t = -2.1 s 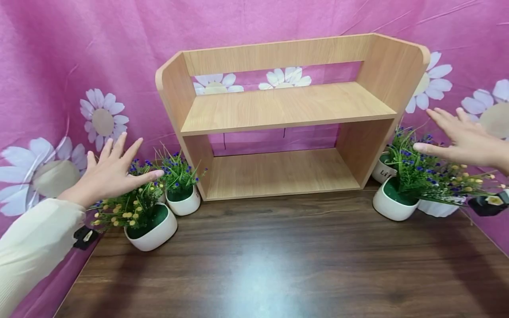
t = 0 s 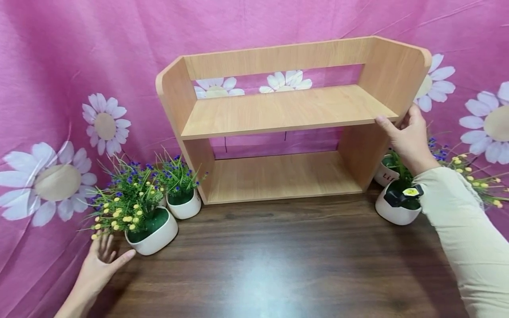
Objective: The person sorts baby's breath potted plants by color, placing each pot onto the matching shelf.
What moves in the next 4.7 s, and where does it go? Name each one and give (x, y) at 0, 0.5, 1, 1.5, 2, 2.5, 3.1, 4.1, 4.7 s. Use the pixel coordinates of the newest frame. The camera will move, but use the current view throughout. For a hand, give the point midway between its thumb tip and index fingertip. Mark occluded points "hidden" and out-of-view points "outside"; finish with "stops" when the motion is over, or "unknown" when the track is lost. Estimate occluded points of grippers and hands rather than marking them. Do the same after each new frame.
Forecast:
white pot with yellow flowers: (146, 224) (146, 224) (147, 224) (146, 224) (165, 207) (194, 169) (223, 96) (233, 88) (232, 87)
left hand: (112, 242) (137, 237) (142, 236) (143, 238) (163, 222) (188, 186) (221, 108) (223, 93) (220, 93)

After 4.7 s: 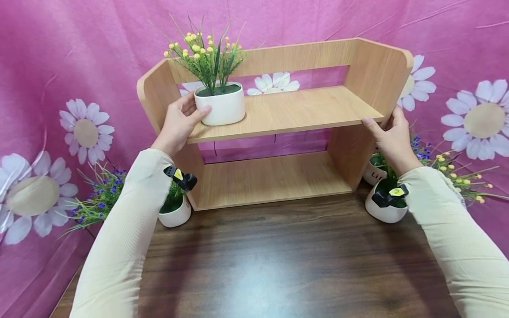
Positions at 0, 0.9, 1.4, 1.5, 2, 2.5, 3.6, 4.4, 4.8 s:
white Life pot with purple flowers: (103, 196) (103, 196) (103, 196) (103, 196) (103, 196) (103, 196) (103, 196) (121, 209) (120, 208)
left hand: (206, 96) (195, 95) (176, 114) (166, 120) (105, 164) (71, 203) (97, 238) (118, 222) (120, 221)

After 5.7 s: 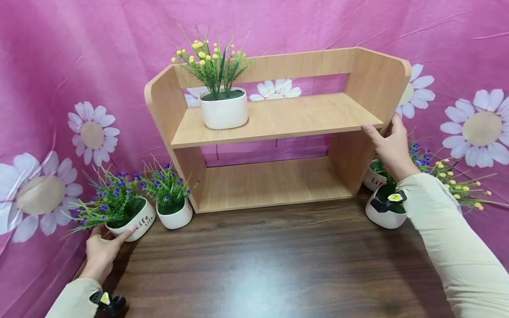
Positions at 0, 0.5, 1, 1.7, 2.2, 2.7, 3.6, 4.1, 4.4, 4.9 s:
white Life pot with purple flowers: (124, 210) (111, 211) (119, 202) (183, 186) (235, 185) (242, 183) (233, 173) (229, 172) stops
left hand: (124, 224) (108, 230) (119, 219) (182, 199) (229, 199) (239, 194) (229, 179) (225, 178) (221, 183) (244, 191)

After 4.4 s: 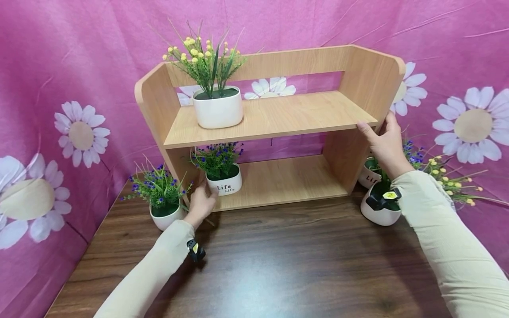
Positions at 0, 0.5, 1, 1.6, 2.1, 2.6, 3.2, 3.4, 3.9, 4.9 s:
white Life pot with purple flowers: (222, 170) (221, 171) (221, 170) (214, 170) (209, 170) stops
left hand: (216, 183) (239, 191) (240, 189) (231, 190) (225, 190) unknown

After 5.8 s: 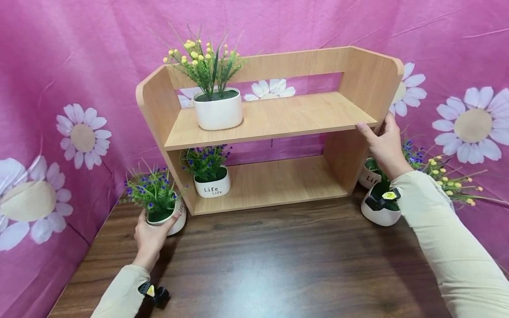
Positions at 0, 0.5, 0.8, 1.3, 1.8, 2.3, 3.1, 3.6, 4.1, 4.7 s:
white Life pot with purple flowers: (161, 208) (158, 214) (169, 220) (203, 218) (245, 204) (257, 187) (256, 181) (253, 175) stops
left hand: (162, 213) (162, 219) (175, 225) (209, 226) (247, 209) (258, 193) (259, 189) (249, 191) (254, 195) (256, 197)

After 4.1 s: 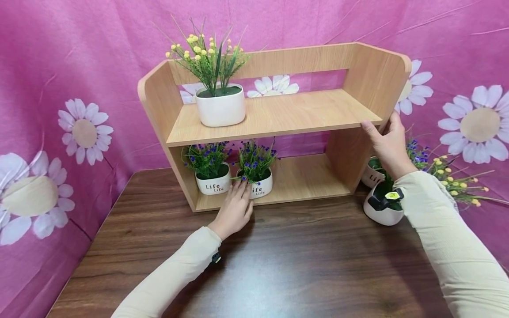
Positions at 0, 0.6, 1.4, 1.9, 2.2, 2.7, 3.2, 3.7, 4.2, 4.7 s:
left hand: (256, 193) (258, 194) (248, 191) (248, 191) (247, 193) (246, 196) (206, 161) (164, 127) (177, 127) (177, 128)

